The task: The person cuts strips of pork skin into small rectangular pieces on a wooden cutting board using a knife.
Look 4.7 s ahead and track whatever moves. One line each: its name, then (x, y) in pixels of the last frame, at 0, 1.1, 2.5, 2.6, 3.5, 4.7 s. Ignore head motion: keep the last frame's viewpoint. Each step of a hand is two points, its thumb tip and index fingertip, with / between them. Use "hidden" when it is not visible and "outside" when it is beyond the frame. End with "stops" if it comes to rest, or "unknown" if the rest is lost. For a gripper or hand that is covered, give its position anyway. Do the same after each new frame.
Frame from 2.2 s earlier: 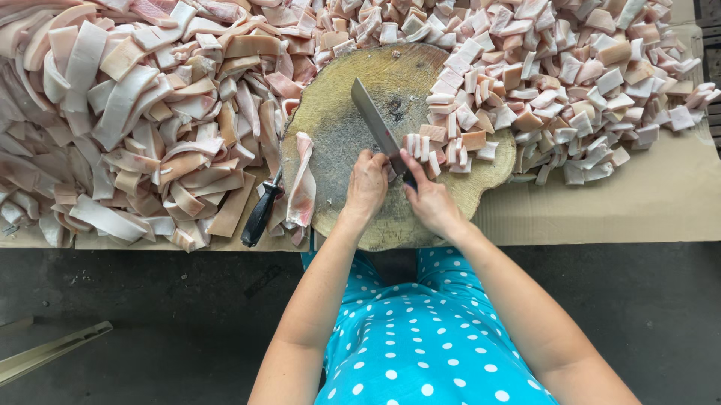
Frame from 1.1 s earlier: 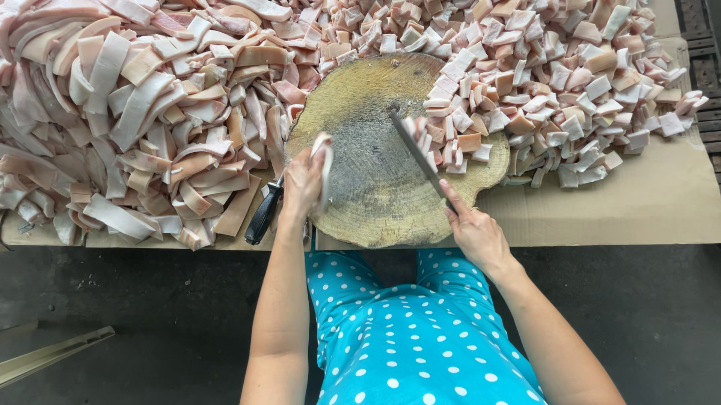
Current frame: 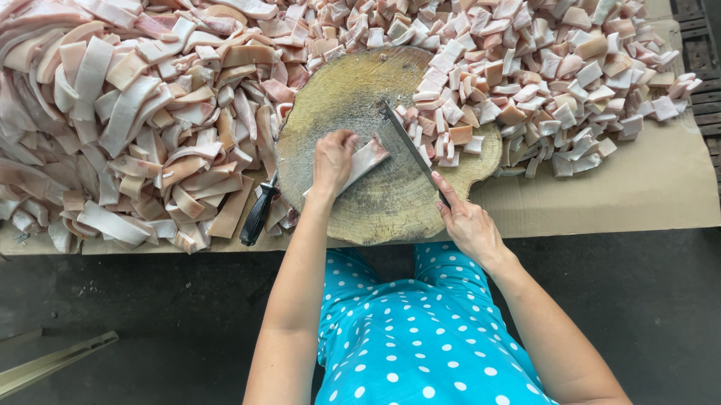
kitchen knife with dark handle: (419, 160) (360, 139) (399, 149) (412, 145) (402, 186) (399, 181)
pink-tipped pork skin strip: (354, 168) (341, 180) (343, 179) (344, 181) (360, 175) (357, 175)
left hand: (356, 138)/(353, 135) (366, 164)/(366, 163) (357, 198)/(346, 164) (351, 195)/(340, 168) (380, 166)/(381, 161) (375, 177)/(370, 154)
right hand: (436, 207)/(437, 171) (387, 187)/(376, 151) (414, 192)/(414, 155) (427, 195)/(430, 158) (421, 240)/(419, 201) (423, 235)/(420, 201)

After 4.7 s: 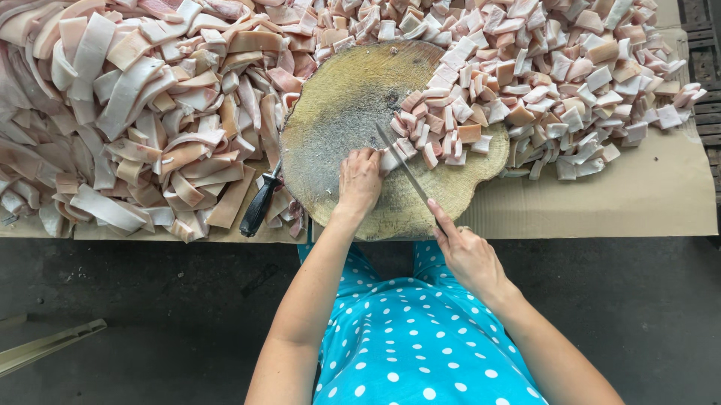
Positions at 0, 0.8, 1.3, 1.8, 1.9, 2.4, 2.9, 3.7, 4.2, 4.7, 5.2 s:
kitchen knife with dark handle: (411, 178) (384, 143) (442, 143) (412, 199) (412, 199) (385, 159) (405, 143) (397, 200) (364, 145) (415, 146) (388, 206)
left hand: (385, 173)/(381, 149) (383, 165)/(386, 159) (370, 187)/(357, 154) (376, 176)/(373, 154) (376, 176)/(374, 157) (377, 178)/(379, 159) (358, 170)/(356, 140) (360, 172)/(361, 163) (369, 170)/(365, 165) (343, 179)/(338, 154) (358, 179)/(352, 168)
right hand: (434, 233)/(432, 198) (407, 196)/(402, 159) (445, 180)/(452, 143) (432, 248)/(428, 213) (433, 252)/(429, 218) (410, 211)/(405, 171) (414, 182)/(418, 145) (416, 249)/(410, 211) (387, 197)/(381, 160) (422, 188)/(427, 152) (412, 255)/(403, 219)

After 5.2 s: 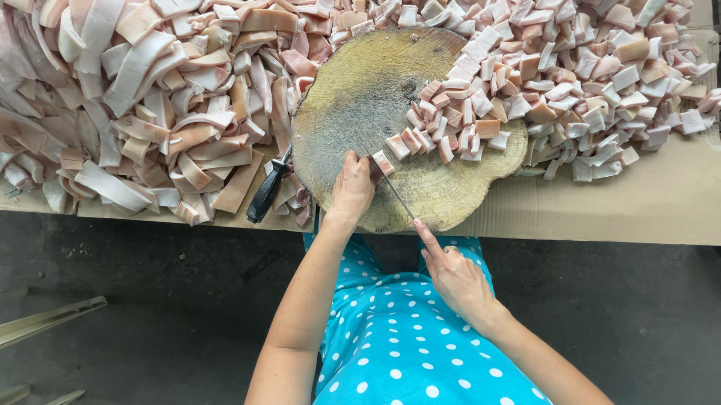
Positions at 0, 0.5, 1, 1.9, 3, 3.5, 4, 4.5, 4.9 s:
kitchen knife with dark handle: (403, 205) (373, 156) (413, 136) (440, 132) (397, 158) (429, 155) (424, 170) (417, 156) (407, 124)
white pork skin strip: hidden hidden hidden hidden (296, 93) (373, 163) (381, 161) stops
left hand: (373, 175)/(366, 163) (372, 177)/(372, 169) (375, 173)/(366, 150) (374, 120)/(377, 117) (292, 125)/(292, 111) (360, 180)/(363, 154) (395, 157)/(400, 142) (396, 157)/(401, 152) (404, 165)/(403, 147)
right hand: (425, 255)/(418, 219) (398, 211)/(393, 170) (416, 174)/(419, 136) (448, 182)/(464, 142) (410, 204)/(414, 167) (439, 199)/(447, 162) (438, 227)/(440, 189) (433, 209)/(435, 169) (422, 171)/(423, 133)

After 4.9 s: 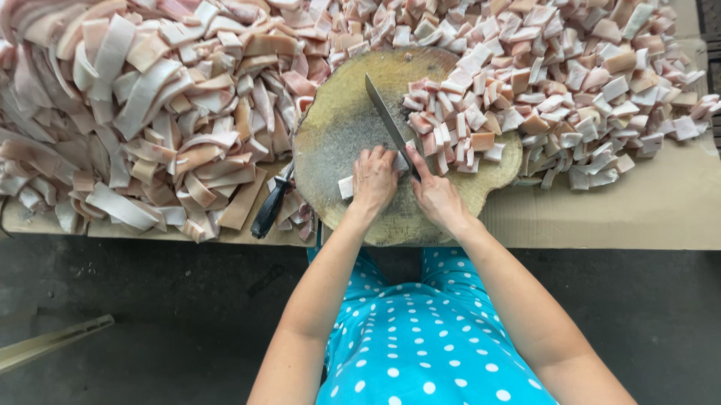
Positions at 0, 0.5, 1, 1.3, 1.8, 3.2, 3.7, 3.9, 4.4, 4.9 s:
kitchen knife with dark handle: (397, 135) (405, 153) (401, 180) (391, 165) (403, 156) (366, 156) (413, 152) (425, 143) (388, 184) (372, 154)
white pork skin strip: (374, 174) (374, 168) (367, 176) (368, 175) (369, 176) (357, 172) (357, 174) (361, 171) stops
left hand: (396, 175)/(394, 157) (382, 184)/(371, 151) (373, 172)/(375, 160) (378, 177)/(380, 162) (383, 188)/(375, 154) (364, 174)/(369, 163) (360, 195)/(349, 153) (357, 187)/(351, 158) (368, 172)/(364, 160) (373, 178)/(372, 161)
right hand: (413, 180)/(413, 143) (422, 199)/(424, 162) (427, 232)/(419, 196) (417, 215)/(410, 176) (415, 190)/(413, 152) (393, 207)/(386, 167) (420, 189)/(421, 153) (434, 185)/(443, 151) (413, 239)/(408, 202) (398, 209)/(392, 170)

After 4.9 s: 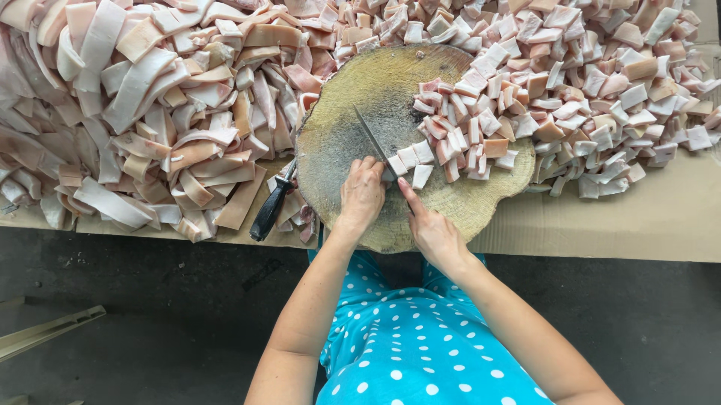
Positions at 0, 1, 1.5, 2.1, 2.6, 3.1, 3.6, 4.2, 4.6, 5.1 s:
kitchen knife with dark handle: (386, 160) (393, 186) (385, 175) (390, 168) (473, 148) (480, 128) (427, 113) (339, 117) stops
bunch of cut pork skin pieces: (452, 127) (452, 127) (452, 127) (452, 127) (449, 135) (456, 110) (455, 99) stops
left hand: (385, 184)/(386, 166) (373, 171)/(369, 158) (371, 179)/(374, 165) (376, 181)/(370, 165) (429, 185)/(406, 135) (430, 104)/(430, 58) (363, 122)/(360, 101) (319, 95)/(321, 88) (283, 98)/(290, 87) (298, 105)/(297, 90)
right hand: (410, 217)/(406, 177) (417, 240)/(413, 205) (407, 229)/(404, 188) (402, 200)/(405, 164) (471, 199)/(484, 162) (477, 174)/(496, 136) (436, 160)/(441, 122) (359, 170)/(358, 133) (360, 164)/(361, 126) (358, 167)/(354, 126)

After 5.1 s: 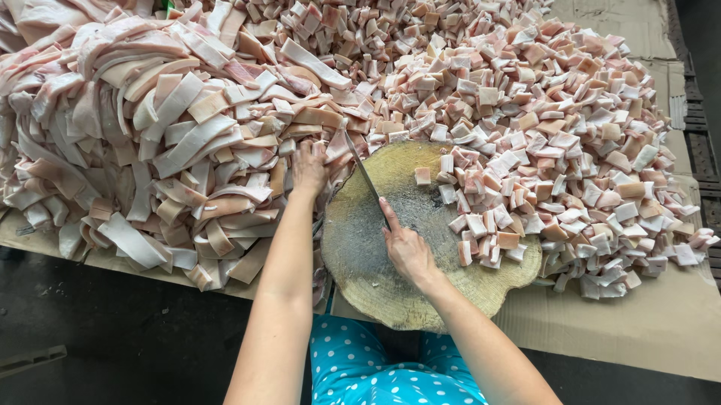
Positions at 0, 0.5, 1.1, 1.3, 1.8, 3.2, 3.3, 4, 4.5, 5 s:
kitchen knife with dark handle: (372, 189) (429, 214) (440, 226) (448, 229) (431, 247) (422, 224) (417, 216) (420, 205) (404, 244) (386, 208)
pale pink pork skin strip: hidden (332, 139) (395, 232) (386, 223) (389, 227) (390, 230) (389, 231) (373, 220) (371, 222) (373, 226)
left hand: (326, 168)/(327, 155) (337, 155)/(339, 156) (391, 248)/(379, 212) (407, 228)/(402, 209) (399, 223)/(404, 215) (401, 234)/(408, 219) (401, 234)/(407, 219) (375, 221)/(379, 205) (371, 225)/(376, 212) (375, 227)/(382, 219)
right hand: (382, 231)/(384, 196) (434, 252)/(441, 219) (447, 265)/(455, 231) (450, 269)/(460, 235) (444, 302)/(446, 264) (435, 271)/(438, 234) (432, 263)/(434, 227) (430, 248)/(440, 214) (424, 299)/(422, 261) (403, 258)/(402, 221)

